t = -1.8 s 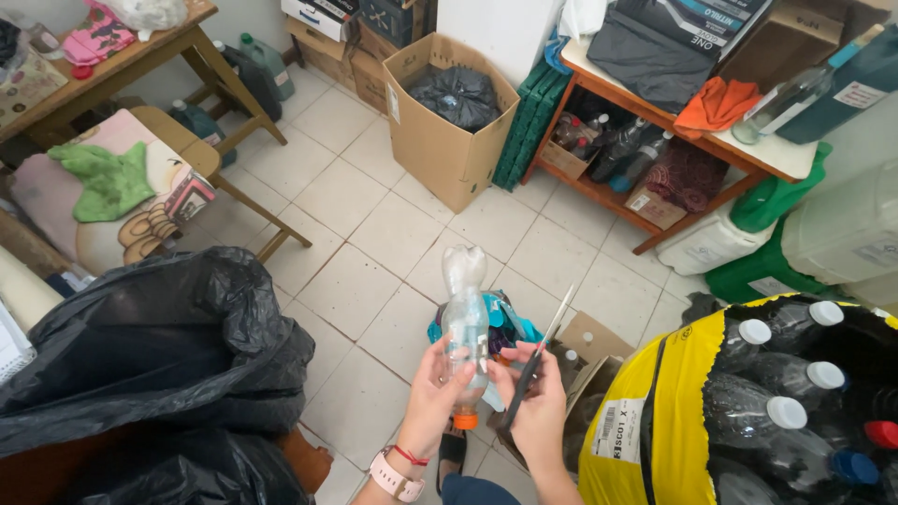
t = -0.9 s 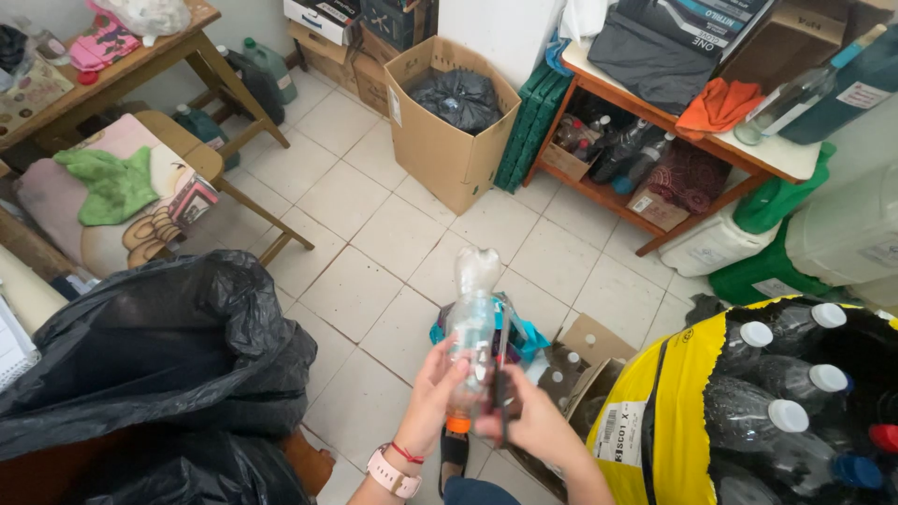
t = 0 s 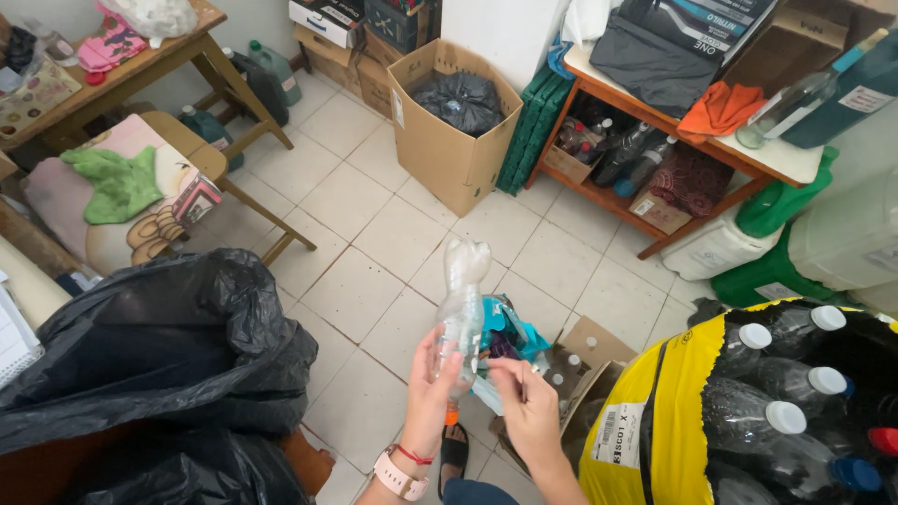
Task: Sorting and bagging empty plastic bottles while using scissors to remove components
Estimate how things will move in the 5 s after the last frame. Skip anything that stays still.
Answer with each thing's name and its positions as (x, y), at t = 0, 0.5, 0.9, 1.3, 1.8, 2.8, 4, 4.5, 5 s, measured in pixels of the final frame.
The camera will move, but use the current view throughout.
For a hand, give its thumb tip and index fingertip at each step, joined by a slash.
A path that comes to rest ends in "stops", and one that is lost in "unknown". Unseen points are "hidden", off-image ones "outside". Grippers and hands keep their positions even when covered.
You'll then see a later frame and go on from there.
red and black scissors: (519, 364) (528, 364) (537, 363) (535, 363) hidden hidden (363, 416) (303, 502) outside
clear plastic bottle with orange cap: (460, 323) (464, 325) (470, 322) (475, 325) (443, 332) (182, 364) hidden hidden hidden
left hand: (458, 354)/(444, 325) (462, 354)/(449, 327) (478, 367)/(448, 328) (486, 374)/(446, 327) (433, 351)/(439, 341) (213, 352)/(212, 349) outside outside outside
right hand: (494, 375)/(489, 364) (488, 362)/(487, 370) (495, 349)/(495, 354) (495, 354)/(495, 360) (517, 340)/(517, 348) (498, 343)/(505, 367) (359, 434)/(356, 416) (292, 501)/(294, 504) outside

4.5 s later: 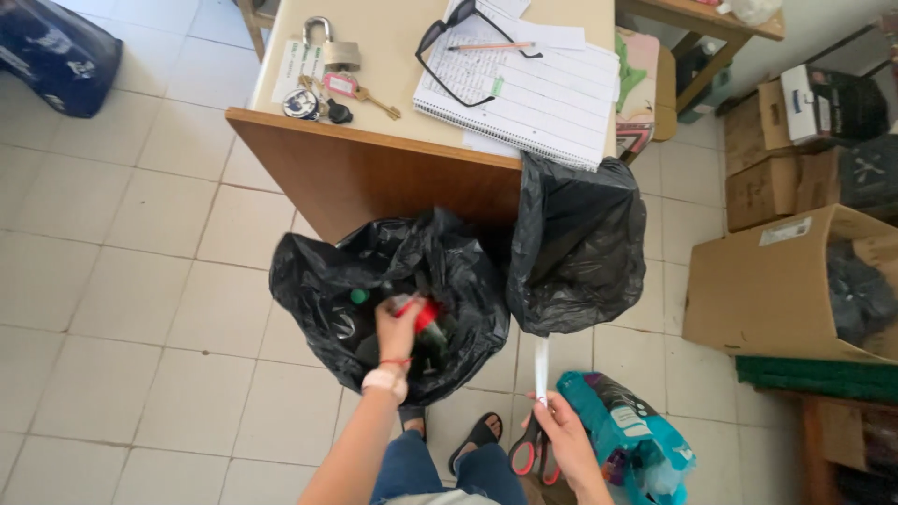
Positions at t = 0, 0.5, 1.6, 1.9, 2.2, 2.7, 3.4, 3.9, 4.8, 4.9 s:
red and black scissors: (540, 410) (489, 416) (696, 417) (733, 439) (746, 484) outside outside outside outside outside
clear plastic bottle with white cap: (421, 323) (414, 333) (602, 407) (662, 443) (691, 457) (729, 499) (772, 504) (758, 495) (770, 494) (769, 494)
red bottle label: (420, 314) (413, 332) (610, 390) (669, 424) (689, 447) (722, 492) (753, 487) (740, 465) hidden hidden
left hand: (421, 302)/(401, 298) (404, 321)/(399, 277) (607, 359)/(633, 357) (678, 405)/(686, 401) (691, 415)/(685, 427) (757, 462)/(750, 484) (760, 453)/(748, 469) (756, 427)/(708, 462) (793, 500)/(791, 487) (786, 493)/(775, 485)
right hand: (539, 402)/(526, 399) (484, 410)/(471, 421) (668, 398)/(665, 397) (717, 413)/(706, 398) (747, 452)/(732, 438) outside/(784, 495) outside/(805, 498) outside/(775, 501) outside/(828, 502) outside/(822, 500)

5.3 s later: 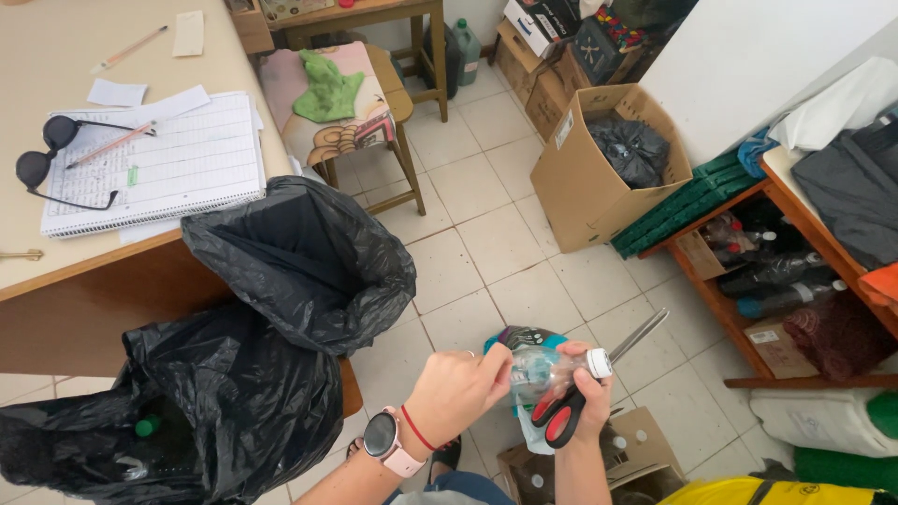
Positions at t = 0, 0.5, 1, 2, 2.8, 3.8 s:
red and black scissors: (582, 382) (651, 415) outside (423, 278) (323, 401) (339, 377)
clear plastic bottle with white cap: (533, 373) (582, 388) (618, 500) (376, 262) hidden hidden
black garbage bag of mixed bottles: (185, 418) (185, 418) (185, 418) (185, 418) (205, 410) (197, 409)
left hand: (503, 363)/(493, 368) (456, 337)/(456, 346) (538, 365)/(543, 394) (333, 382)/(345, 382) (316, 447)/(310, 428) (256, 361)/(250, 355)
right hand: (579, 372)/(569, 354) (627, 395)/(633, 382) outside/(641, 501) (405, 275)/(425, 270) (296, 409)/(318, 397) (312, 375)/(328, 361)

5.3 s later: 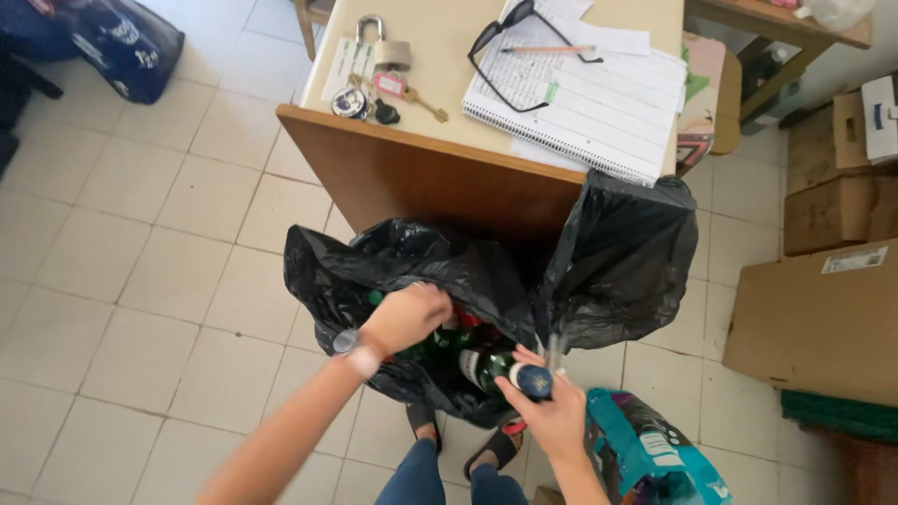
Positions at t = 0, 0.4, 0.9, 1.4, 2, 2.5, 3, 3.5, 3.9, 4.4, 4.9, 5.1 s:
red and black scissors: (550, 372) (574, 397) (580, 394) (622, 433) outside outside outside outside outside outside (505, 405) (531, 354)
black garbage bag of mixed bottles: (418, 316) (421, 322) (415, 324) (388, 321) (388, 321) (388, 321) (388, 321) (388, 321) (388, 321) (388, 321) (420, 319) (422, 322)
green glass bottle with blue cap: (494, 369) (522, 383) (530, 384) (553, 405) outside outside (568, 490) (556, 489) (555, 487) (546, 471) stops
green glass bottle with blue cap: hidden hidden (456, 353) (460, 356) (556, 438) (589, 492) (550, 467) (550, 461) (545, 456) (537, 447) stops
left hand: (448, 320)/(449, 322) (417, 373)/(457, 369) (451, 343)/(451, 338) (473, 374)/(465, 348) (579, 488)/(573, 447) outside (540, 494)/(556, 482) (541, 486)/(556, 484) (539, 482)/(551, 483) (500, 484)/(505, 476) (425, 347)/(424, 350) (428, 291)/(451, 261)
right hand: (501, 382)/(514, 357) (532, 394)/(549, 375) (539, 392)/(554, 389) (568, 414)/(588, 398) outside outside outside outside outside outside (502, 410)/(485, 383) (519, 349)/(537, 323)

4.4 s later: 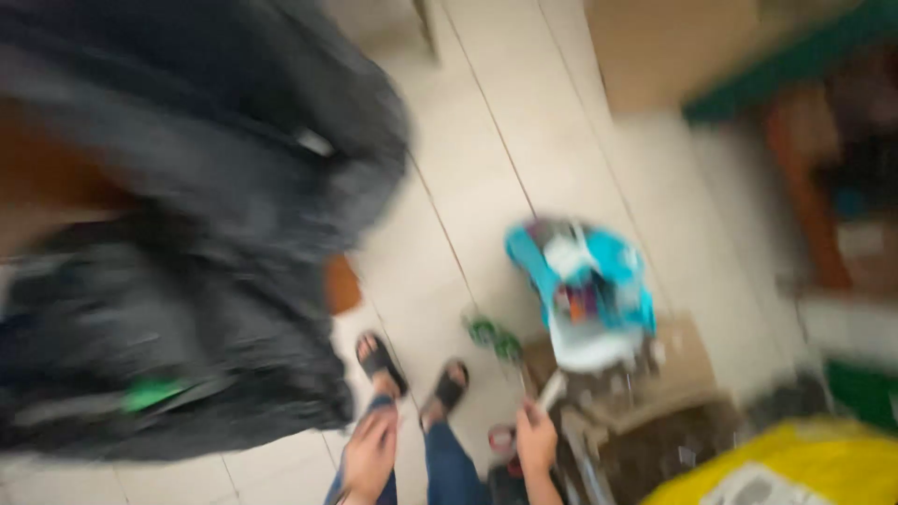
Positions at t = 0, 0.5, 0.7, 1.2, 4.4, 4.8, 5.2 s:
red and black scissors: (530, 417) (301, 365) (274, 293) (267, 338) (633, 372) (569, 359) (524, 345)
black garbage bag of mixed bottles: (168, 351) (260, 293) (264, 299) (261, 309) (162, 301) stops
capless clear Coca-Cola bottle: hidden hidden (235, 297) (235, 297) (589, 369) (504, 254) (478, 230)
red Coca-Cola label: hidden hidden (200, 301) (200, 301) (599, 361) (510, 244) (483, 212)
left hand: (398, 421)/(401, 410) (161, 368)/(176, 367) (100, 304)/(92, 248) (259, 326)/(270, 324) unknown
right hand: (520, 407)/(522, 398) (290, 378)/(273, 353) (253, 297)/(262, 250) (246, 350)/(250, 302) (595, 345)/(618, 333) (592, 317)/(543, 340) (524, 315)/(513, 367)

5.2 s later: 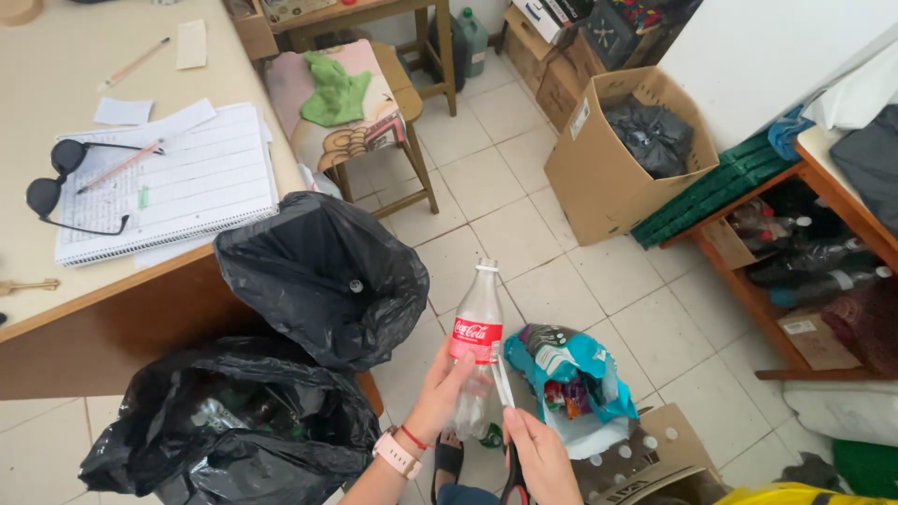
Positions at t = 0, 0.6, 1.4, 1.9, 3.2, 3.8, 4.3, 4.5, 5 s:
red and black scissors: (511, 428) (550, 389) (507, 411) (538, 415) (547, 409) (548, 411) (545, 422) (544, 417) (542, 431)
capless clear Coca-Cola bottle: (474, 351) (469, 372) (465, 429) (475, 423) (479, 408) (478, 410) (480, 420) (475, 408) (479, 401)
red Coca-Cola label: (476, 339) (474, 356) (501, 398) (494, 416) (500, 387) (500, 388) (508, 412) (509, 410) (506, 438)
left hand: (473, 355)/(476, 332) (462, 369)/(479, 360) (461, 358)/(500, 386) (480, 379)/(499, 379) (492, 375)/(489, 362) (493, 386)/(492, 365) (482, 379)/(513, 374) (486, 377)/(501, 361) (500, 385)/(491, 352)
right hand: (508, 406)/(506, 445) (534, 368)/(533, 392) (479, 420)/(489, 386) (506, 416)/(512, 417) (518, 411)/(519, 401) (514, 401)/(517, 402) (518, 405)/(517, 408) (512, 403)/(516, 396) (511, 422)/(513, 421)

